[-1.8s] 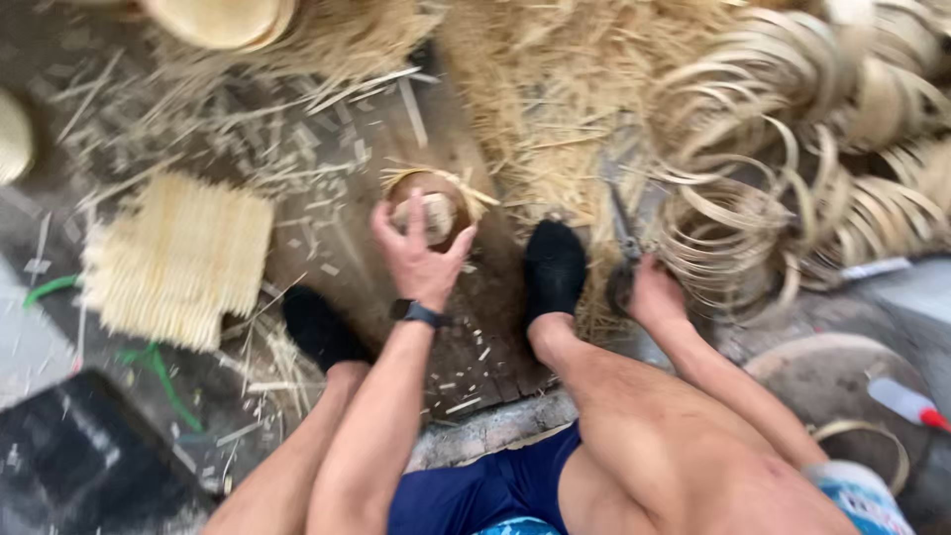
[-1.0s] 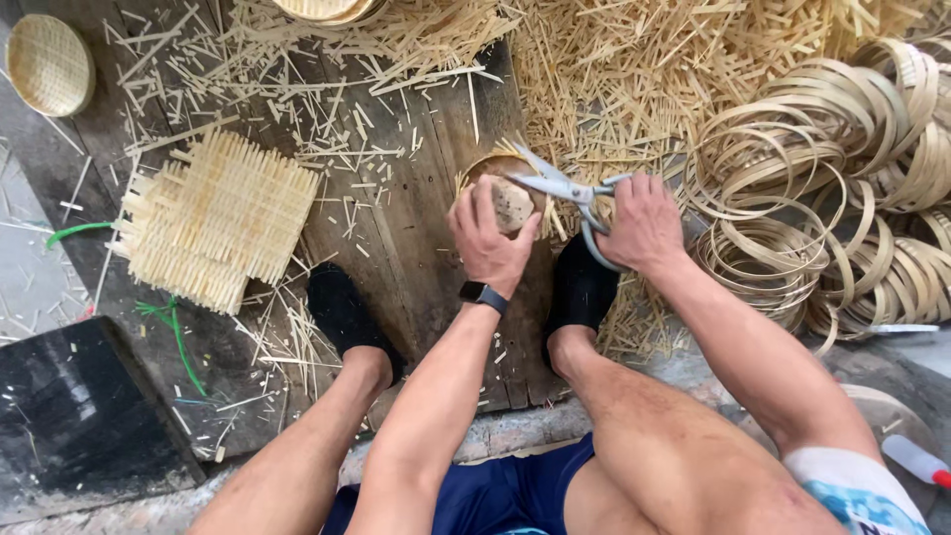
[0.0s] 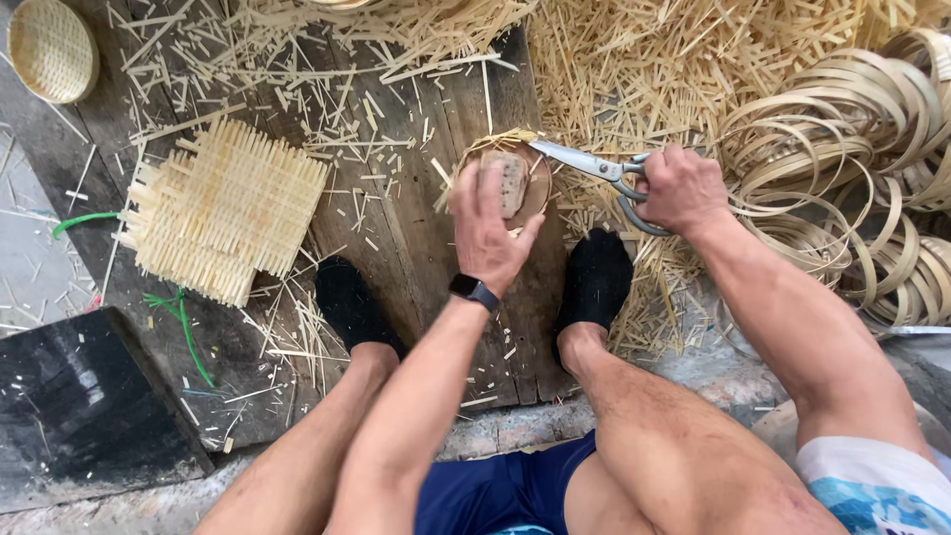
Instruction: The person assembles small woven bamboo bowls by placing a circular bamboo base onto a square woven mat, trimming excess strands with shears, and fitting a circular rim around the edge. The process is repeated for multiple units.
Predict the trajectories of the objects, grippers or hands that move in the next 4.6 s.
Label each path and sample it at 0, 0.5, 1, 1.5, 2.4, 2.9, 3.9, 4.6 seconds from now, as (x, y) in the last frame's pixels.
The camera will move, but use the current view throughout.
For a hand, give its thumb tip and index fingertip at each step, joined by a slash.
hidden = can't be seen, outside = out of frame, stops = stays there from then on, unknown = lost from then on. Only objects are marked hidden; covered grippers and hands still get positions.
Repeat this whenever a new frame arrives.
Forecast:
large metal shears: (612, 174) (607, 172) (595, 170) (591, 170) (589, 170) (591, 172) (652, 138) (652, 138)
round wooden mold with block handle: (505, 183) (512, 186) (522, 193) (516, 188) (514, 187) (520, 191) (523, 229) (532, 208)
small woven bamboo bowl: (501, 172) (508, 177) (518, 183) (513, 174) (513, 174) (518, 184) (527, 213) (531, 212)
left hand: (537, 217)/(497, 158) (515, 214)/(497, 160) (510, 218)/(515, 163) (551, 208)/(527, 160) (539, 214)/(518, 159) (526, 225)/(525, 163) (519, 189)/(517, 174) (490, 215)/(506, 216)
right hand: (635, 180)/(656, 171) (632, 179)/(655, 172) (622, 184)/(654, 168) (614, 185)/(649, 167) (618, 194)/(648, 170) (629, 186)/(650, 174) (587, 212)/(590, 189) (570, 197)/(571, 204)

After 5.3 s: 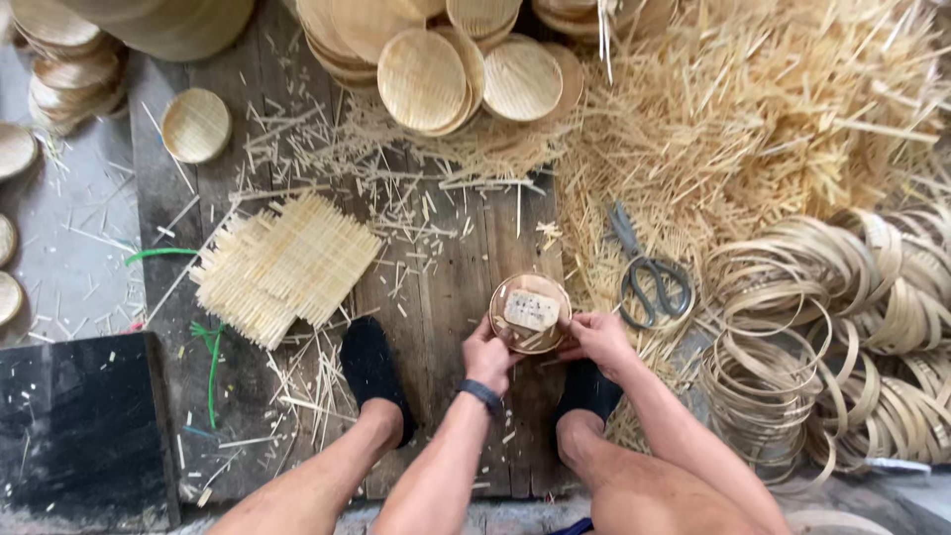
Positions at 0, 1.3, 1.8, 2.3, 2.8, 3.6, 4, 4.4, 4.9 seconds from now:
square woven bamboo mat: (305, 259) (305, 259) (309, 248) (290, 233) (511, 309) (500, 302) stops
thin bamboo rim ring: hidden hidden hidden hidden hidden (784, 341) (611, 337) (552, 388) (542, 365)
left hand: (506, 323)/(501, 305) (522, 291)/(532, 289) (351, 291)/(317, 254) (331, 279)/(316, 247) (471, 321)/(439, 297) (445, 288)/(419, 270) (575, 297)/(588, 307) (526, 280)/(548, 343) (504, 289)/(506, 324)
right hand: (563, 315)/(559, 324) (593, 309)/(569, 303) (561, 327)/(553, 330) (574, 318)/(560, 316) (550, 318)/(554, 305) (815, 331)/(822, 333) (658, 317)/(668, 305) (545, 345)/(543, 329) (552, 316)/(550, 315)

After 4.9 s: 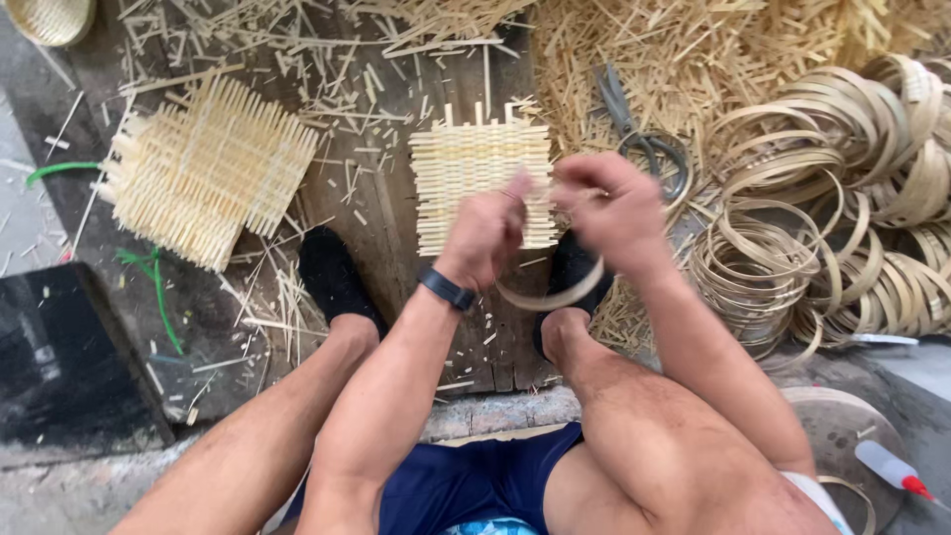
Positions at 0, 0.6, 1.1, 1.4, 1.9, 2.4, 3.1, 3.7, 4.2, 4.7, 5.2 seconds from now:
square woven bamboo mat: (480, 181) (480, 181) (480, 181) (480, 181) (480, 181) (480, 181) (480, 181) (524, 144) (535, 150) (561, 136) (566, 148)
thin bamboo rim ring: (553, 253) (544, 247) (547, 249) (546, 247) (544, 232) (555, 211) (508, 174) (520, 149) (529, 159) (552, 147) (565, 146)
left hand: (504, 165)/(508, 208) (488, 158)/(508, 181) (523, 185)/(517, 215) (510, 177)/(517, 203) (498, 164)/(490, 195) (486, 134)/(472, 172) (462, 172)/(456, 164) (472, 150)/(463, 150) (494, 158)/(482, 152) (546, 116)/(550, 102) (557, 100)/(550, 103)
right hand: (565, 194)/(561, 193) (614, 191)/(584, 211) (597, 192)/(600, 233) (593, 186)/(601, 229) (597, 177)/(587, 213) (605, 190)/(590, 194) (553, 170)/(557, 162) (572, 144)/(577, 148) (581, 152)/(586, 147) (545, 187)/(546, 211) (560, 179)/(571, 201)

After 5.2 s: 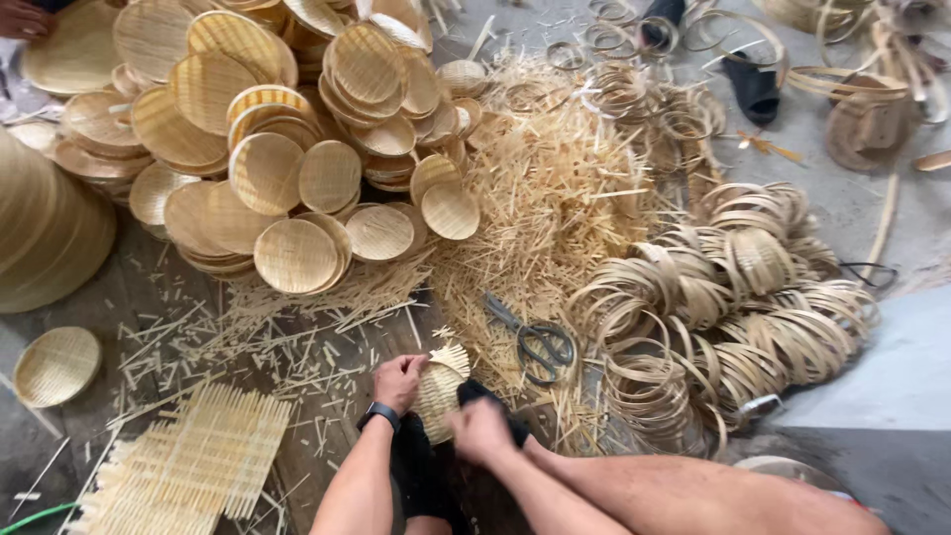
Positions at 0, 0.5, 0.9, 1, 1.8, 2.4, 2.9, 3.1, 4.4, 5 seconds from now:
large metal shears: (528, 334) (528, 334) (528, 334) (528, 334) (524, 366) (506, 405) (502, 400) (497, 403) (491, 373) (482, 373)
square woven bamboo mat: (440, 389) (437, 399) (421, 389) (410, 392) (404, 383) (418, 391) (418, 391) (418, 391) (425, 393) (417, 391)
thin bamboo rim ring: hidden hidden hidden hidden (539, 382) (558, 400) (707, 335) (712, 372) (635, 355) (635, 355)
left hand: (423, 356)/(420, 359) (421, 359)/(419, 366) (414, 417)/(407, 394) (408, 434)/(413, 418) (424, 427)/(405, 385) (487, 400)/(443, 380) (502, 389)/(508, 389) (496, 390)/(500, 385) (442, 423)/(424, 377) (437, 418)/(418, 381)
right hand: (446, 413)/(462, 428) (449, 365)/(458, 372) (532, 341)/(538, 334) (556, 342)/(564, 337) (524, 410)/(518, 394) (510, 441)/(525, 419) (684, 347)/(650, 358) (691, 376)/(666, 397) (507, 382)/(526, 368) (506, 378)/(521, 365)

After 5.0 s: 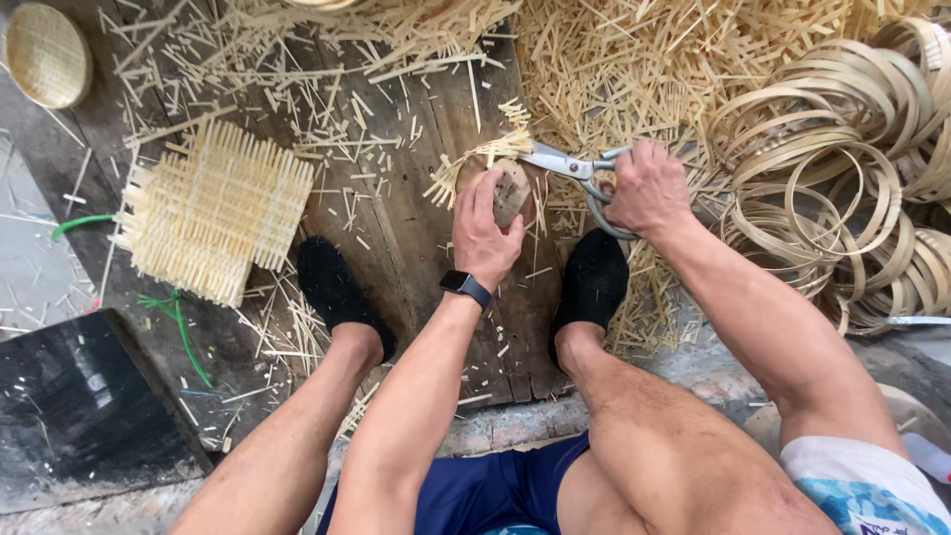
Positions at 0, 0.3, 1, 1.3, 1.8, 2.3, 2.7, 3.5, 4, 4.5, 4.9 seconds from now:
large metal shears: (582, 171) (579, 173) (582, 174) (584, 180) (582, 178) (569, 184) (569, 181) (635, 133) stops
round wooden mold with block handle: (504, 192) (509, 198) (501, 206) (500, 210) (487, 205) (501, 211) (496, 208) (516, 229) (501, 227) (500, 235) (504, 242)
square woven bamboo mat: (493, 178) (502, 186) (497, 198) (497, 202) (484, 201) (499, 208) (494, 206) (515, 218) (502, 230) stops
left hand: (511, 217)/(493, 170) (507, 229)/(499, 177) (519, 238)/(509, 187) (499, 248)/(512, 203) (501, 230)/(464, 173) (488, 237)/(500, 179) (520, 230)/(518, 185) (503, 191)/(501, 180) (467, 240)/(477, 238) (464, 244)/(463, 225) (475, 216)/(470, 198)
right hand: (612, 183)/(638, 170) (604, 189)/(640, 168) (604, 187)/(637, 170) (612, 188)/(634, 174) (600, 194)/(630, 168) (599, 200)/(625, 171) (595, 205)/(626, 174) (542, 217)/(542, 210) (545, 223)/(548, 226) (544, 223)/(549, 217) (501, 272)/(513, 227)

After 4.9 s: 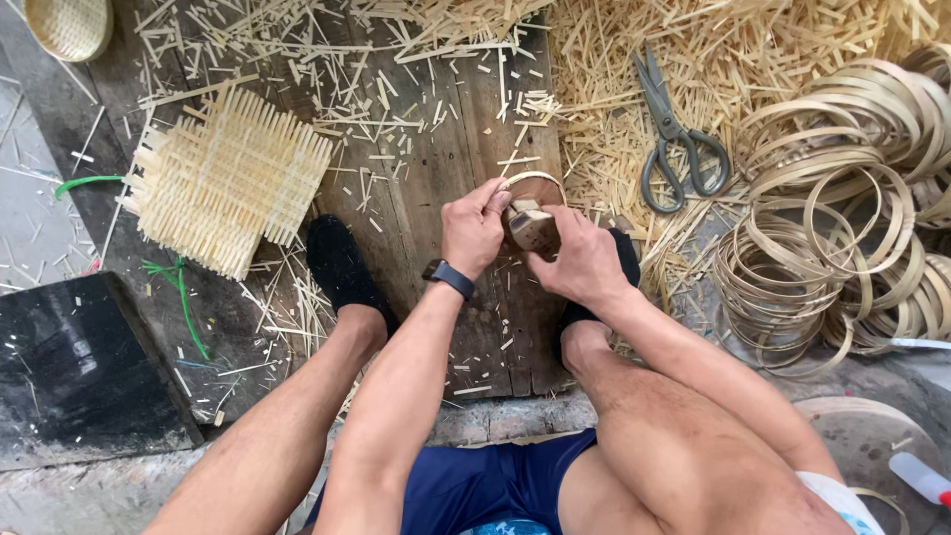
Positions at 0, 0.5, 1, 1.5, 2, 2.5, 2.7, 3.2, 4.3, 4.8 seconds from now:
round wooden mold with block handle: (532, 221) (534, 212) (606, 208) (529, 191) (524, 182) hidden hidden hidden hidden hidden
square woven bamboo mat: (529, 208) (522, 196) outside hidden hidden hidden hidden hidden hidden hidden
square woven bamboo mat: (254, 165) (254, 165) (254, 165) (254, 165) (244, 128) (522, 188) (512, 190) (519, 174) stops
thin bamboo rim ring: (857, 218) (857, 218) (857, 218) (857, 218) (857, 218) (857, 218) (857, 218) outside (630, 403) (621, 410)
left hand: (506, 191)/(503, 173) (491, 184)/(497, 179) outside (501, 177)/(495, 167) (295, 166)/(276, 137) (515, 263)/(513, 216) (467, 199)/(449, 181) (444, 174)/(419, 154) (546, 193)/(581, 218) (511, 172)/(546, 250)
right hand: (527, 252)/(544, 206) (526, 233)/(555, 204) (610, 223)/(607, 201) (560, 189)/(550, 176) (586, 195)/(580, 191) (557, 199)/(558, 180) (550, 199)/(553, 183) (841, 176)/(890, 172) (589, 253)/(589, 240) (558, 269)/(568, 262)

